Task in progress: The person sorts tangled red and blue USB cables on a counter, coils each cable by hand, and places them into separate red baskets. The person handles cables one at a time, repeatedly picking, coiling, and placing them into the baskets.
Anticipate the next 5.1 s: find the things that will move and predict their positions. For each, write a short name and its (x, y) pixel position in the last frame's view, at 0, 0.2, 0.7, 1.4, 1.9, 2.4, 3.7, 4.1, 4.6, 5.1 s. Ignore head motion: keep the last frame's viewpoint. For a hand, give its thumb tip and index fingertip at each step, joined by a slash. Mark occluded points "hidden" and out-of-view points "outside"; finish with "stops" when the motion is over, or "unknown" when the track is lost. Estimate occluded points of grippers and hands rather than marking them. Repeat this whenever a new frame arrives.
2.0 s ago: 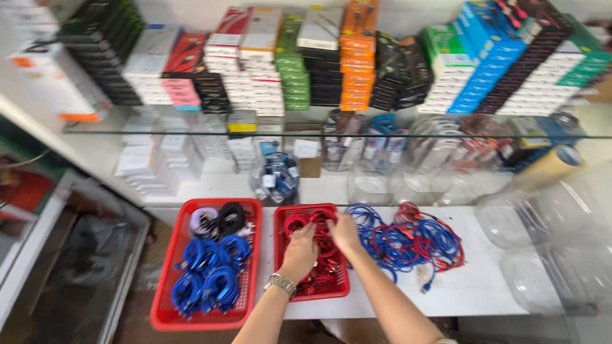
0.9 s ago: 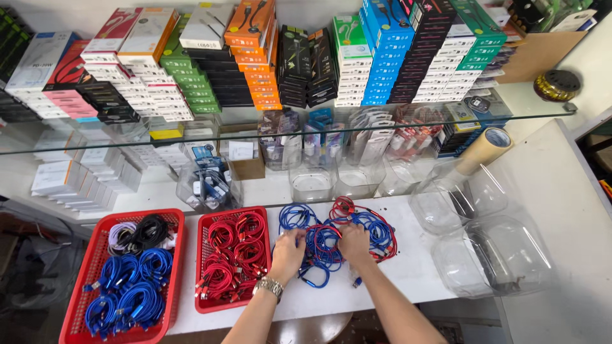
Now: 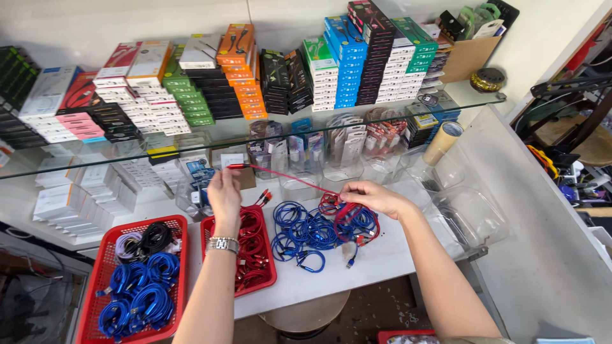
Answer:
red USB cable: (292, 178) (293, 191) (287, 205) (295, 221) (310, 210) (324, 211) (302, 204) (301, 209) (289, 221) (313, 214)
left hand: (236, 168)/(247, 174) (294, 201)/(302, 205) (285, 197)/(296, 199) (301, 205)/(311, 204) (300, 211)/(310, 210) (302, 208)/(311, 215) (224, 190)/(238, 196) (288, 201)/(297, 216) (300, 189)/(311, 188) (302, 200)/(317, 213)
right hand: (340, 196)/(339, 203) (319, 201)/(320, 207) (309, 224)/(300, 228) (309, 236)/(304, 241) (337, 234)/(334, 224) (360, 208)/(352, 211) (369, 234)/(371, 228) (325, 207)/(321, 205) (288, 262)/(280, 270) (336, 194)/(329, 194)

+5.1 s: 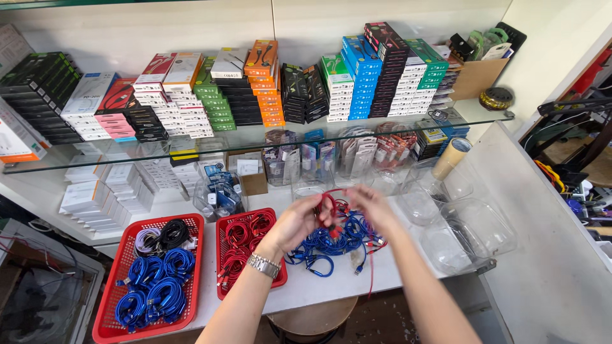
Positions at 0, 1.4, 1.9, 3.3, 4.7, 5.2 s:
red USB cable: (327, 207) (328, 196) (300, 207) (285, 206) (264, 264) (264, 267)
left hand: (317, 195)/(330, 208) (319, 183)/(326, 199) (301, 199)/(299, 213) (290, 204)/(290, 207) (257, 268)/(262, 259) (278, 240)/(275, 239)
right hand: (347, 193)/(341, 193) (347, 193)/(339, 198) (334, 191)/(330, 194) (295, 222)/(294, 216) (275, 271)/(279, 258) (314, 245)/(313, 238)

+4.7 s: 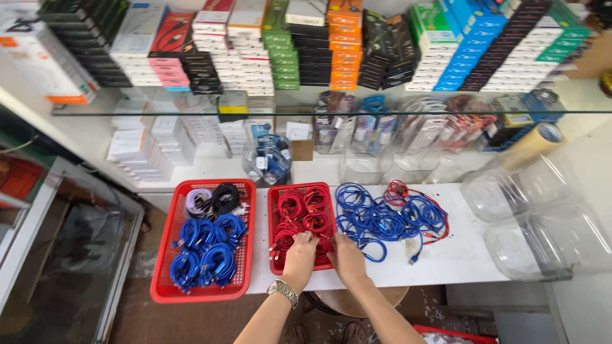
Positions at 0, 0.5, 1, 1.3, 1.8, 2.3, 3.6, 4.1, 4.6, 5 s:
blue USB cable: (380, 222) (375, 221) (393, 186) (424, 192) (396, 209) (379, 197) (393, 196) (381, 198) (370, 186) (363, 156)
left hand: (310, 248)/(316, 240) (338, 224)/(334, 222) (384, 204)/(386, 196) (380, 228)/(376, 219) (384, 203)/(391, 202) (338, 190)/(343, 188) (396, 220)/(394, 209) (386, 180)/(385, 197) (351, 183)/(365, 183) (324, 192)/(333, 193)
right hand: (329, 254)/(333, 241) (365, 227)/(364, 220) (405, 184)/(401, 176) (464, 163)/(461, 150) (426, 225)/(424, 220) (432, 200)/(425, 204) (420, 186)/(414, 189) (375, 239)/(373, 234) (368, 204)/(370, 198) (407, 181)/(409, 181)

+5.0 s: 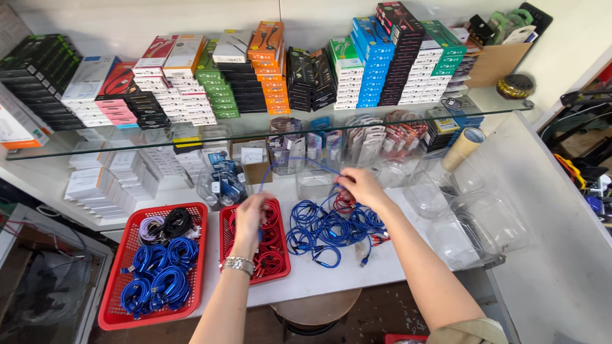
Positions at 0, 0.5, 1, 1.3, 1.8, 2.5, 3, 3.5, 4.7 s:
blue USB cable: (296, 162) (288, 178) (269, 185) (248, 192) (291, 196) (303, 204) (301, 184) (277, 191) (284, 186)
left hand: (264, 196)/(274, 197) (304, 172)/(308, 170) (270, 176)/(271, 171) (248, 185)/(248, 182) (300, 196)/(302, 194) (301, 193)/(304, 208) (289, 191)/(299, 201) (283, 194)/(286, 197) (260, 179)/(266, 187)
right hand: (340, 181)/(343, 182) (343, 210)/(348, 208) (375, 195)/(375, 193) (382, 198)/(388, 194) (325, 209)/(323, 198) (323, 197)/(319, 196) (330, 173)/(328, 175) (318, 206)/(315, 209) (380, 151)/(369, 158)

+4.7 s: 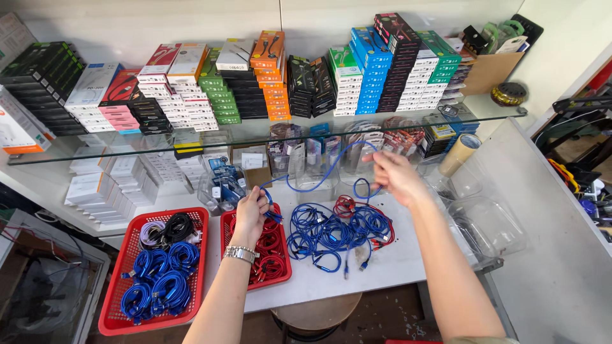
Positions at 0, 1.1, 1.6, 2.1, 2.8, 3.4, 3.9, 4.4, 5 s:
blue USB cable: (279, 195) (289, 192) (290, 216) (269, 183) (283, 203) (288, 218) (272, 199) (295, 222) (297, 206)
left hand: (255, 189)/(261, 196) (275, 171)/(282, 178) (288, 206)/(291, 223) (282, 182)/(279, 184) (267, 190)/(270, 204) (287, 209)/(283, 231) (285, 192)/(283, 198) (288, 208)/(290, 222) (293, 208)/(297, 210)
right hand: (374, 158)/(363, 165) (316, 194)/(311, 198) (325, 200)/(323, 203) (307, 239)/(303, 242) (347, 210)/(349, 209) (331, 189)/(328, 187) (290, 240)/(287, 241) (308, 215)/(298, 216) (327, 207)/(324, 202)

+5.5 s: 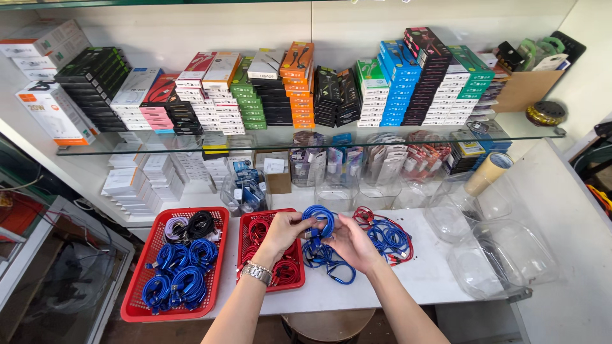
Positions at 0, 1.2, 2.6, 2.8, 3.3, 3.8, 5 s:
blue USB cable: (318, 221) (209, 245) (201, 251) stops
blue multi-head USB cable: (348, 243) (348, 243) (351, 242) (349, 221) (396, 177) (367, 220) (353, 216)
left hand: (313, 219)/(315, 224) (198, 247)/(191, 247) (309, 223)/(310, 222) (317, 212)/(317, 200) (332, 197)/(337, 199) (359, 216)/(360, 219) (337, 236)/(331, 249)
right hand: (336, 219)/(325, 221) (221, 237)/(223, 234) (358, 244)/(366, 241) (356, 221)/(358, 220) (449, 184)/(448, 186) (384, 219)/(380, 220) (386, 179)/(385, 176)

